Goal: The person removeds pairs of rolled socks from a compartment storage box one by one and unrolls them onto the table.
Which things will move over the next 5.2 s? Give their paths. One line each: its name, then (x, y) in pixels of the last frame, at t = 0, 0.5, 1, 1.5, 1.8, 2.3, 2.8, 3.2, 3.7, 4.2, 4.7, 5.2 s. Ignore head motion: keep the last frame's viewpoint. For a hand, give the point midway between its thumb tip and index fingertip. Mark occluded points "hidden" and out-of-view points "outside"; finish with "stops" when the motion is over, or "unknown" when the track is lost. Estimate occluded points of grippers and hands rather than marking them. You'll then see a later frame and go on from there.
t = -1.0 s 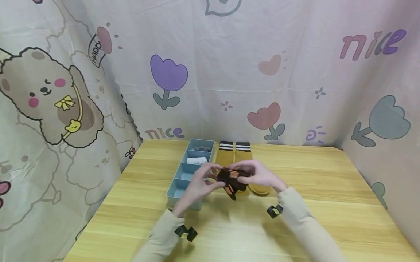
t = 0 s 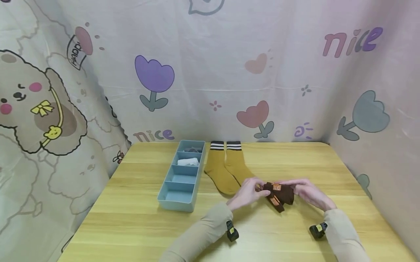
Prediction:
brown sock with orange trim: (279, 194) (279, 198) (281, 203) (282, 203) (283, 203) (283, 200) (283, 199) (283, 197) (283, 197) (283, 196) stops
left hand: (266, 194) (265, 199) (268, 207) (270, 209) stops

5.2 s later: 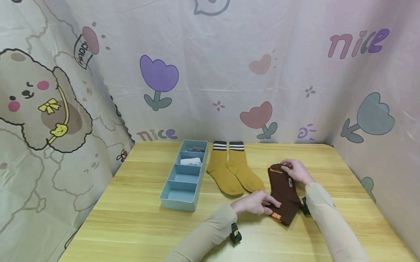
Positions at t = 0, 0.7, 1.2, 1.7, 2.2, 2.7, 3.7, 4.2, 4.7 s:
brown sock with orange trim: (284, 194) (284, 194) (284, 193) (283, 194) (283, 193) (284, 193) (285, 196) (290, 197) (298, 195)
left hand: (274, 213) (273, 214) (272, 214) (273, 215) (273, 215) (273, 215) (272, 215) (272, 208) (282, 205)
right hand: (278, 168) (278, 168) (276, 165) (273, 168) (275, 163) (276, 161) (278, 171) (295, 178) (313, 186)

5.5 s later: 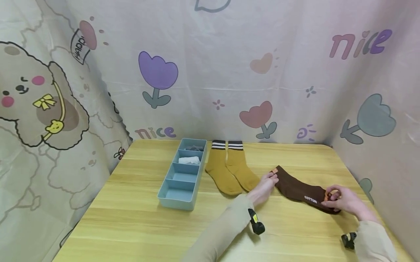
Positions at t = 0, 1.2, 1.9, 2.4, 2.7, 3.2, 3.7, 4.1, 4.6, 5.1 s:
brown sock with orange trim: (302, 192) (271, 172) (271, 171) (268, 169) (266, 169) (263, 167) (269, 159) (281, 158) (284, 161) (284, 163)
left hand: (274, 177) (253, 160) (251, 158) (251, 157) (249, 157) (244, 156) (248, 148) (259, 151) (264, 157) (266, 156)
right hand: (323, 201) (286, 186) (285, 187) (281, 184) (279, 183) (277, 182) (283, 168) (299, 167) (305, 171) (302, 176)

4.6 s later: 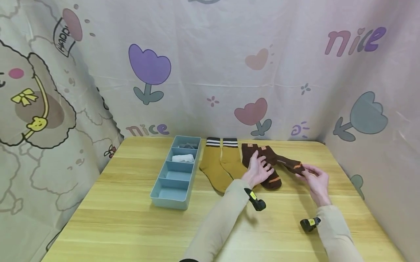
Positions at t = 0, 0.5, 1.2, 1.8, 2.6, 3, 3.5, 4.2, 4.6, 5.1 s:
pair of white socks: (183, 158) (183, 158) (183, 158) (183, 158) (183, 158) (183, 158) (183, 158) (183, 158) (177, 165) (177, 166)
left hand: (259, 155) (261, 154) (255, 154) (247, 153) (172, 163) (159, 170) (158, 175) (159, 180) stops
right hand: (299, 169) (297, 174) (300, 173) (286, 164) (269, 163) (243, 164) (204, 161) (173, 162) (171, 166) (172, 167)

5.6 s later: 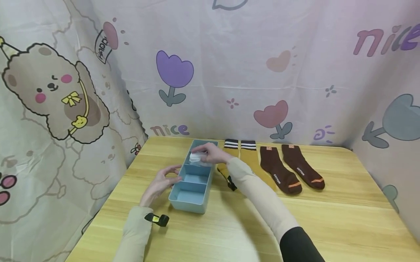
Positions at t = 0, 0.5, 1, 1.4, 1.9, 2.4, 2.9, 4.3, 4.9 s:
pair of white socks: (198, 158) (209, 164) (236, 201) (247, 217) (250, 224) (247, 227) stops
left hand: (176, 174) (176, 173) (212, 197) (233, 221) (235, 226) (234, 229) (234, 233) (228, 234) (228, 235)
right hand: (192, 157) (202, 162) (230, 198) (242, 215) (251, 225) (247, 224) (245, 225) (241, 212) (246, 203)

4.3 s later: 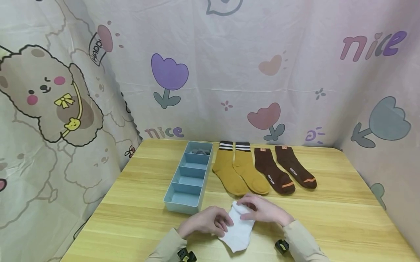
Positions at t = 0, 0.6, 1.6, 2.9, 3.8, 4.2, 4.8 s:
left hand: (224, 235) (223, 235) (222, 237) (220, 226) (223, 220) (222, 217) (222, 213)
right hand: (236, 212) (241, 204) (244, 200) (256, 215) (261, 235) (261, 242) (256, 247)

